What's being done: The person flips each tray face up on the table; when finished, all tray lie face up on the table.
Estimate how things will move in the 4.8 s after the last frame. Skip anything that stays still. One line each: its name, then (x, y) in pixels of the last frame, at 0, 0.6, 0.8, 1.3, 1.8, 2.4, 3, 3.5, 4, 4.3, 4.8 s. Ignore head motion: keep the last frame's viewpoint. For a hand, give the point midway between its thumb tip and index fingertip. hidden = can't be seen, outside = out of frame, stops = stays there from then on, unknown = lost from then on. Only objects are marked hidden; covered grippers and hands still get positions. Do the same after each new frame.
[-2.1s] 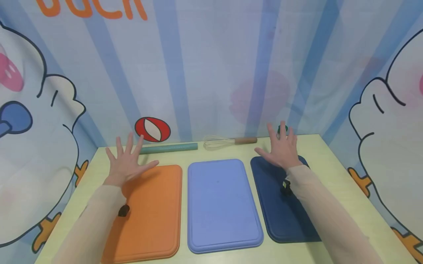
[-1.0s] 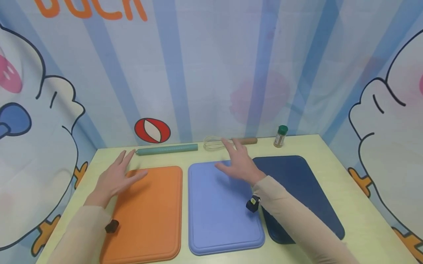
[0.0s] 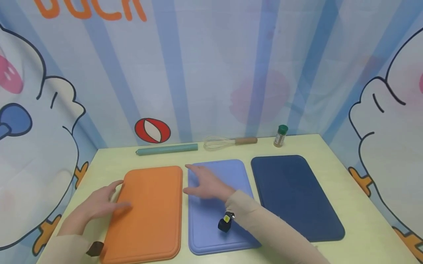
left hand: (133, 187) (133, 193) (133, 193) (135, 193) (135, 191) (133, 190) (134, 191) (129, 191) (125, 189) (124, 187) (125, 180)
right hand: (187, 173) (173, 186) (172, 188) (172, 190) unknown

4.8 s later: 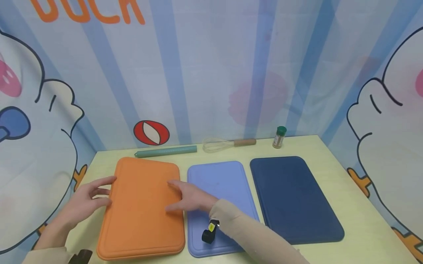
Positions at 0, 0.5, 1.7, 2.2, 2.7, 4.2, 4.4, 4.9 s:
orange tray: (144, 206) (145, 202) (151, 197) (153, 196) (156, 195) (159, 194) (160, 193) (162, 193)
left hand: (124, 183) (124, 176) (135, 167) (134, 159) (138, 159) (145, 156) (144, 154) (139, 159)
right hand: (170, 189) (168, 189) (142, 177) (128, 186) (122, 190) (133, 198) (135, 196) (140, 193)

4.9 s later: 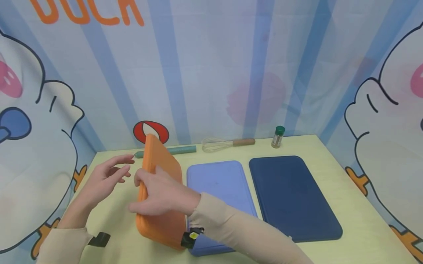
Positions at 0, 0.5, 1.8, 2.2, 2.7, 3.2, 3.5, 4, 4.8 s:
orange tray: (162, 192) (163, 192) (153, 188) (156, 178) (157, 177) (156, 179) (155, 181) (155, 183) (153, 186)
left hand: (139, 159) (135, 160) (130, 172) (133, 178) (133, 178) (134, 180) (133, 180) (134, 180) (131, 184)
right hand: (139, 192) (142, 189) (179, 174) (185, 169) (187, 170) (188, 174) (187, 176) (187, 181) (185, 184)

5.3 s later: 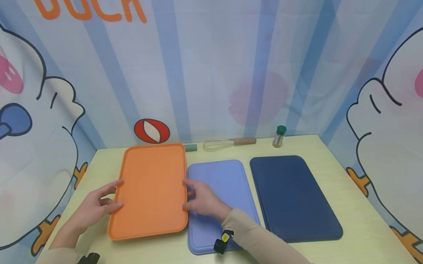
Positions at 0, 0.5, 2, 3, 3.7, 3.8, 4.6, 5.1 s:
orange tray: (151, 189) (149, 193) (147, 199) stops
left hand: (131, 186) (130, 191) (128, 197) (128, 194) (136, 187) (141, 187) (185, 188) (195, 185)
right hand: (184, 188) (182, 194) (178, 203) (177, 201) (180, 196) (184, 195) (214, 183) (231, 180)

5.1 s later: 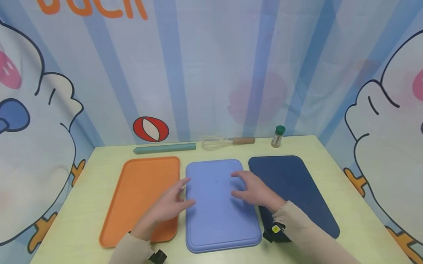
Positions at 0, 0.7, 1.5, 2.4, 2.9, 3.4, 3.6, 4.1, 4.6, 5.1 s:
light blue tray: (219, 202) (219, 202) (218, 198) (220, 196) (220, 196) (219, 195) (219, 196) (219, 195) (217, 193) (215, 191)
left hand: (194, 184) (198, 181) (200, 179) (201, 178) (202, 178) (201, 177) (198, 177) (193, 175) (189, 171) (187, 169)
right hand: (229, 179) (236, 187) (234, 187) (236, 188) (236, 188) (235, 186) (235, 186) (234, 185) (232, 185) (229, 185)

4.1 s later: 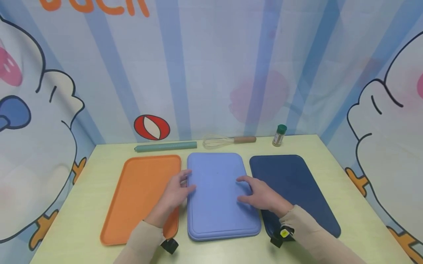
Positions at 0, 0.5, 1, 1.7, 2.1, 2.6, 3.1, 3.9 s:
light blue tray: (220, 194) (217, 192) (216, 190) (216, 189) (217, 188) (218, 187) stops
left hand: (194, 174) (190, 170) (188, 168) (189, 164) (191, 163) (193, 161) (193, 159) (196, 156)
right hand: (235, 184) (233, 184) (229, 184) (228, 184) (224, 179) (206, 178) (190, 185) (189, 185)

